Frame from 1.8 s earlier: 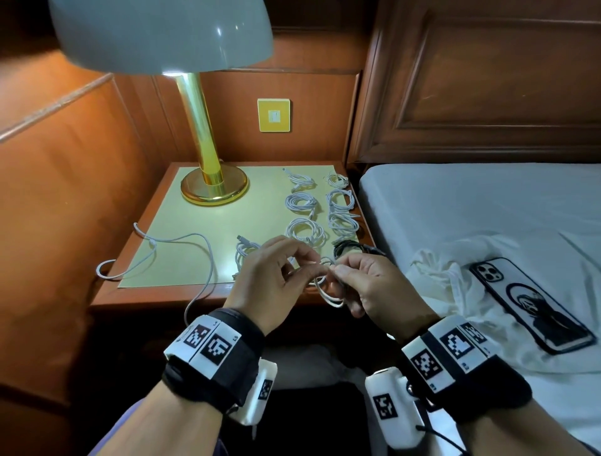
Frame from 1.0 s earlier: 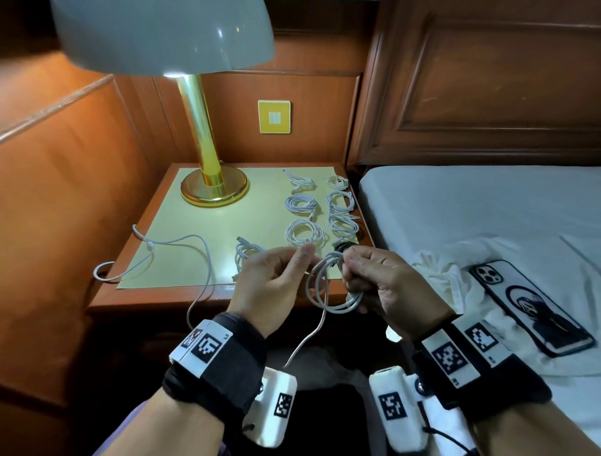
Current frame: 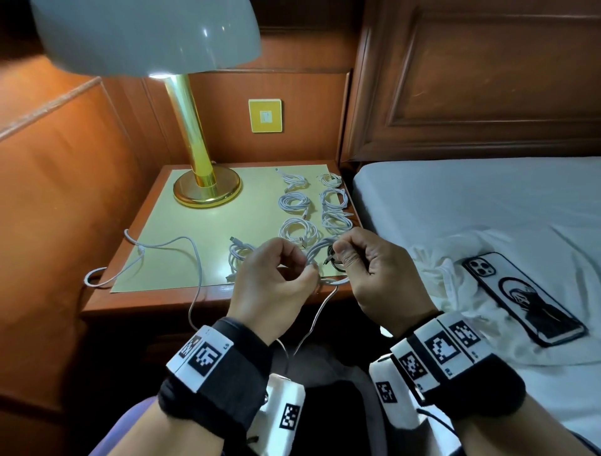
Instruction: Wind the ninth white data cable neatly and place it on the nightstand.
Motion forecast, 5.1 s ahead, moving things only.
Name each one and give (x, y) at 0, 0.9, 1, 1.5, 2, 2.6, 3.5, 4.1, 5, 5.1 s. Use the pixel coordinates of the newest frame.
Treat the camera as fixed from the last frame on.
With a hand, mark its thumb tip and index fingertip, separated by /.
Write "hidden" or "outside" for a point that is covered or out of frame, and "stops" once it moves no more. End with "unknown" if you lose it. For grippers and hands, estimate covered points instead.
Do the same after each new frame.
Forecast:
white data cable: (326, 260) (328, 290) (332, 307) (381, 326) (389, 292) (382, 269) (362, 296) (326, 331) (318, 310) (317, 309)
left hand: (315, 265)/(304, 267) (299, 293)/(284, 260) (312, 317)/(292, 275) (315, 337)/(296, 325) (288, 293)/(264, 316) (267, 269)/(212, 323) (325, 339)/(341, 340) (290, 293)/(300, 286) (302, 295)/(313, 275) (305, 291)/(319, 274)
right hand: (336, 243)/(336, 258) (351, 268)/(350, 283) (365, 278)/(366, 293) (440, 296)/(423, 300) (421, 264)/(414, 278) (414, 252)/(407, 261) (364, 287)/(363, 298) (338, 295)/(345, 330) (331, 282)/(330, 310) (328, 279)/(334, 312)

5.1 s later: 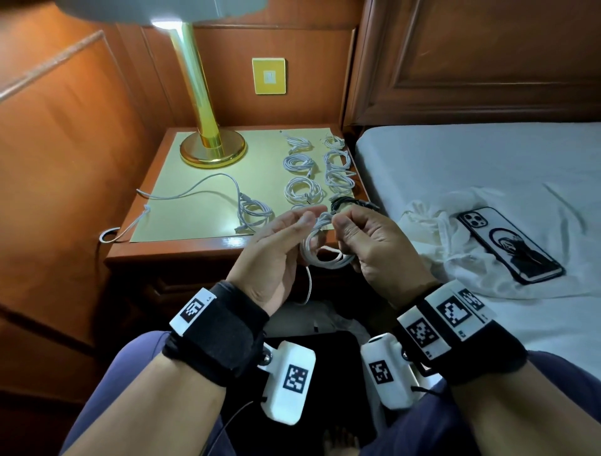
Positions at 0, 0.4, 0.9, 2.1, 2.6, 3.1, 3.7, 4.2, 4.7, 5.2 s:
white data cable: (325, 241) (330, 231) (371, 194) (321, 243) (317, 232) (313, 219) (325, 213) (325, 211) (328, 206) (319, 210)
left hand: (315, 224)/(326, 212) (309, 232)/(308, 227) (284, 221)/(291, 219) (306, 213)/(307, 209) (311, 216)/(309, 208) (316, 217)/(316, 197) (317, 213)/(307, 220) (301, 232)/(306, 220) (309, 221)/(312, 218) (317, 222)/(323, 212)
right hand: (335, 215)/(340, 242) (348, 206)/(350, 231) (405, 177)/(396, 198) (336, 208)/(342, 236) (325, 203)/(314, 225) (320, 192)/(314, 211) (334, 191)/(336, 211) (335, 197)/(338, 209) (352, 184)/(351, 209) (337, 193)/(331, 211)

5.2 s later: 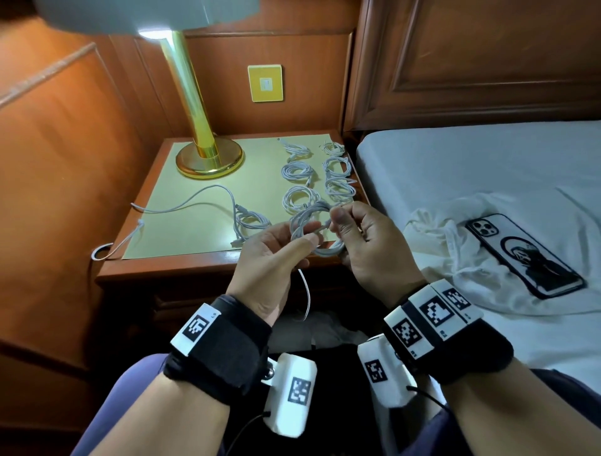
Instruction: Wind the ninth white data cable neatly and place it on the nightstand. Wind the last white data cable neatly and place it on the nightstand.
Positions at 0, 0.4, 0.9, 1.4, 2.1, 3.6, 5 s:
white data cable: (316, 226) (315, 233) (311, 238) (319, 237) (293, 191) (251, 192) (251, 192)
white data cable: (211, 186) (211, 186) (211, 186) (211, 186) (211, 186) (120, 206) (317, 231)
left hand: (314, 239)/(320, 227) (306, 247)/(298, 248) (320, 251)/(312, 251) (324, 246)/(302, 215) (245, 220)/(244, 216) outside (251, 229)/(260, 230)
right hand: (335, 208)/(329, 226) (335, 208)/(330, 233) (330, 213)/(328, 237) (332, 210)/(329, 236) (306, 179)/(308, 191) (228, 253)/(242, 278) (385, 193)/(363, 202)

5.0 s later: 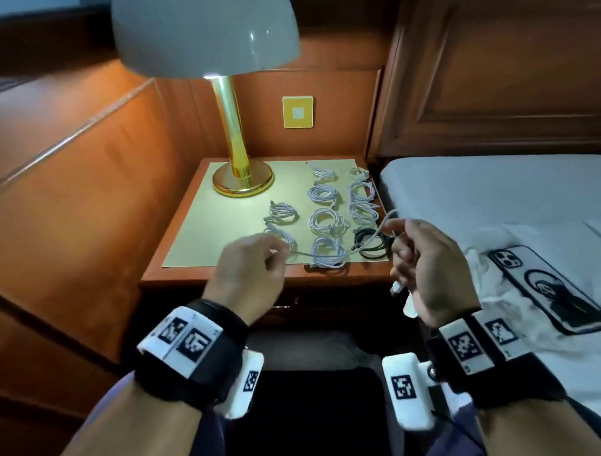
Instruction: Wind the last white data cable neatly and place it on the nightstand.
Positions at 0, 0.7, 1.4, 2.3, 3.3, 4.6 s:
white data cable: (343, 254) (343, 260) (338, 253) (335, 248) (326, 249) (354, 217)
left hand: (283, 248)/(291, 249) (333, 223)/(334, 247) (319, 210)/(322, 237) (320, 206)/(320, 233) (323, 208)/(321, 228) (303, 258)/(297, 272)
right hand: (408, 223)/(387, 230) (372, 241)/(350, 252) (353, 257)/(358, 252) (367, 234)/(352, 245) (355, 246)/(337, 249) (372, 229)/(358, 238)

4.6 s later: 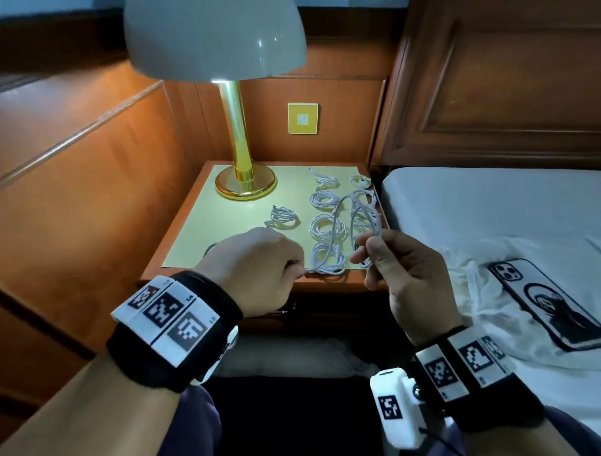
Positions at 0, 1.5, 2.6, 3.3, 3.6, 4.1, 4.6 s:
white data cable: (355, 224) (320, 281) (336, 262) (373, 237) (371, 234) (366, 229) (369, 223)
left hand: (303, 263)/(296, 277) (302, 244)/(303, 238) (321, 232)/(334, 228) (288, 216)/(291, 228) (270, 222)/(264, 226) (301, 248)/(309, 245) (294, 245)/(311, 242)
right hand: (373, 236)/(359, 244) (345, 249)/(336, 278) (378, 238)/(373, 262) (420, 234)/(420, 246) (416, 235)/(401, 246) (398, 239)/(372, 263) (388, 241)/(366, 254)

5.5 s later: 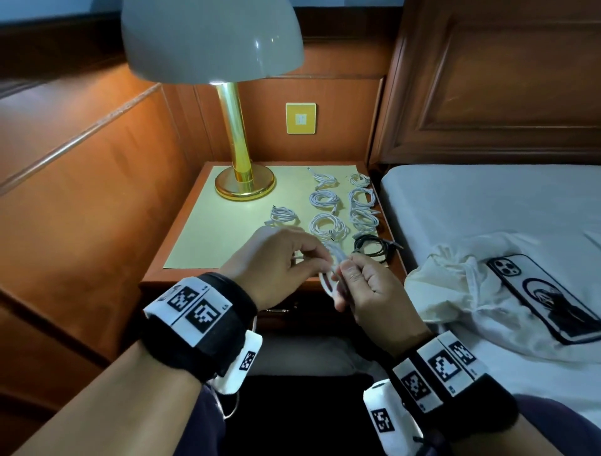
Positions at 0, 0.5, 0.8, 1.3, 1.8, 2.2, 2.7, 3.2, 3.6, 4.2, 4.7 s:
white data cable: (333, 269) (331, 278) (328, 277) (326, 273) (354, 252) (375, 251) (410, 227) (403, 215) (413, 207) (406, 218) (387, 217)
left hand: (331, 266)/(329, 264) (307, 238)/(312, 239) (322, 233)/(313, 244) (338, 251)/(330, 266) (325, 255)/(327, 244) (333, 260)/(311, 272) (297, 222)/(238, 251) (293, 203)/(231, 232) (294, 214)/(230, 235) (303, 233)/(288, 248) (304, 233)/(301, 235)
right hand: (342, 260)/(336, 284) (367, 238)/(381, 273) (369, 237)/(382, 275) (364, 233)/(367, 277) (395, 231)/(394, 269) (418, 228)/(415, 256) (466, 217)/(455, 244) (451, 219)/(436, 236) (421, 217)/(424, 227) (458, 213)/(436, 246) (433, 219)/(417, 245)

